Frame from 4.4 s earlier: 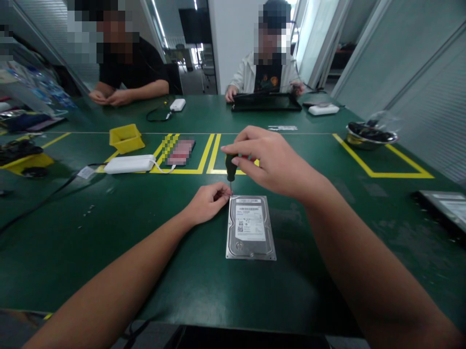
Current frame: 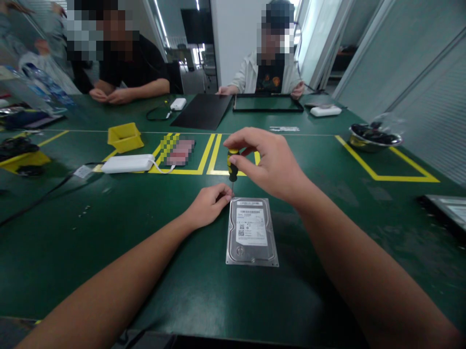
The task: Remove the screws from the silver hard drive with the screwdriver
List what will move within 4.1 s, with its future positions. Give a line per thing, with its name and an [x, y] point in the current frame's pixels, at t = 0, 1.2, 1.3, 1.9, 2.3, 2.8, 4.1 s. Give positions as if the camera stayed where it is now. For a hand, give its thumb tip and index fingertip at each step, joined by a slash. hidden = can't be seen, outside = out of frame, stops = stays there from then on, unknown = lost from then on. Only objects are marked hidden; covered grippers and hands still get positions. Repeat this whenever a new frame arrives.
black and yellow screwdriver: [233, 173] [230, 173] [230, 173] [232, 173] [232, 173] [231, 173] [311, 205]
right hand: [236, 159]/[226, 151] [238, 159]/[224, 155] [238, 159]/[224, 155] [236, 160]/[220, 154] [233, 160]/[221, 157] [221, 164]/[220, 154] [308, 211]/[317, 208]

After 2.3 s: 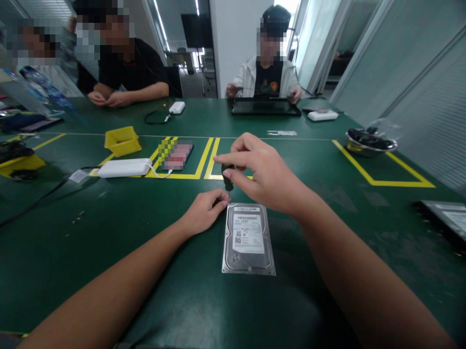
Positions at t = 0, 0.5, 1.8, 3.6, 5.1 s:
black and yellow screwdriver: [228, 181] [227, 181] [307, 216] [295, 208] [294, 206]
right hand: [228, 169]/[216, 166] [216, 173]/[215, 163] [304, 219]/[313, 216] [289, 231]/[284, 224] [287, 236]/[281, 227]

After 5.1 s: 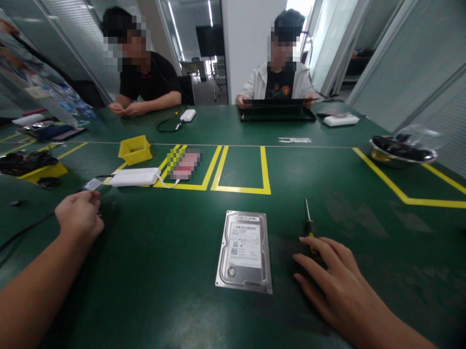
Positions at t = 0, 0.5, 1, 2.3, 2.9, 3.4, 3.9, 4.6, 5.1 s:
left hand: [96, 194]/[91, 195] [89, 209]/[87, 209] [106, 209]/[102, 204] [99, 222]/[89, 229] [105, 216]/[92, 223] [103, 217]/[94, 223] [119, 213]/[121, 216] [212, 201]/[214, 210] [218, 207]/[219, 207]
right hand: [303, 271]/[295, 259] [305, 268]/[296, 257] [304, 268]/[295, 255] [304, 266]/[296, 253] [305, 266]/[296, 253] [304, 266]/[296, 253] [305, 268]/[296, 254] [299, 266]/[291, 257] [247, 293]/[245, 253]

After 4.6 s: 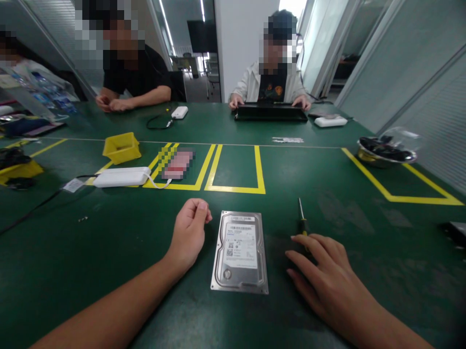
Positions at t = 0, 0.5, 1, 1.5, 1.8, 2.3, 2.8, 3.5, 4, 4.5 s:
small silver screw: hidden hidden hidden hidden hidden hidden [210, 227] [215, 233] [218, 244] [219, 244]
left hand: [207, 201]/[209, 211] [213, 207]/[214, 208] [212, 206]/[214, 209] [216, 211]/[217, 213] [217, 214]/[220, 215] [217, 215]/[220, 217] [210, 218]/[210, 217] [214, 232]/[214, 233] [216, 243]/[217, 246] [218, 244]/[220, 246]
right hand: [295, 265]/[287, 256] [245, 296]/[242, 255] [243, 296]/[236, 258] [243, 294]/[235, 259] [243, 294]/[235, 259] [246, 292]/[235, 259] [244, 297]/[234, 261] [247, 292]/[234, 261] stops

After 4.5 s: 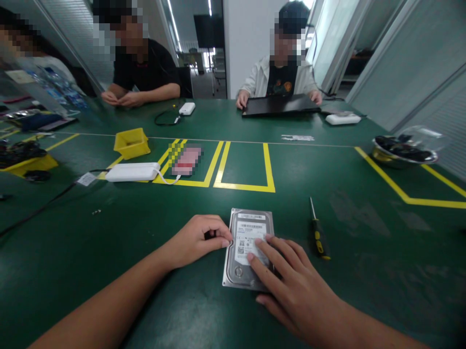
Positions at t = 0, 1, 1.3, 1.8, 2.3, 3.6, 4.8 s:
black and yellow screwdriver: [317, 231] [317, 231] [317, 231] [316, 225] [316, 225] [320, 209] [309, 212]
right hand: [261, 292]/[248, 260] [262, 291]/[254, 261] [273, 273]/[269, 251] [313, 239]/[315, 237] [315, 241]/[313, 235] [316, 230]/[316, 219] [306, 233]/[304, 219]

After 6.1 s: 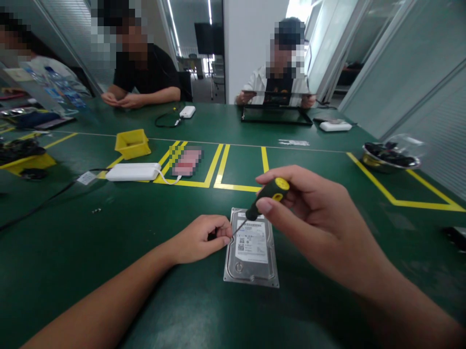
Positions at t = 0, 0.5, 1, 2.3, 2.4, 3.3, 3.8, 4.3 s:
black and yellow screwdriver: [258, 207] [248, 213] [245, 214] [235, 218] [233, 220] [231, 219] stops
right hand: [262, 202]/[257, 188] [250, 209]/[248, 198] [247, 210]/[244, 200] [237, 216]/[231, 204] [236, 217]/[227, 206] [237, 209]/[224, 205] [241, 210]/[225, 207] [239, 213]/[223, 208]

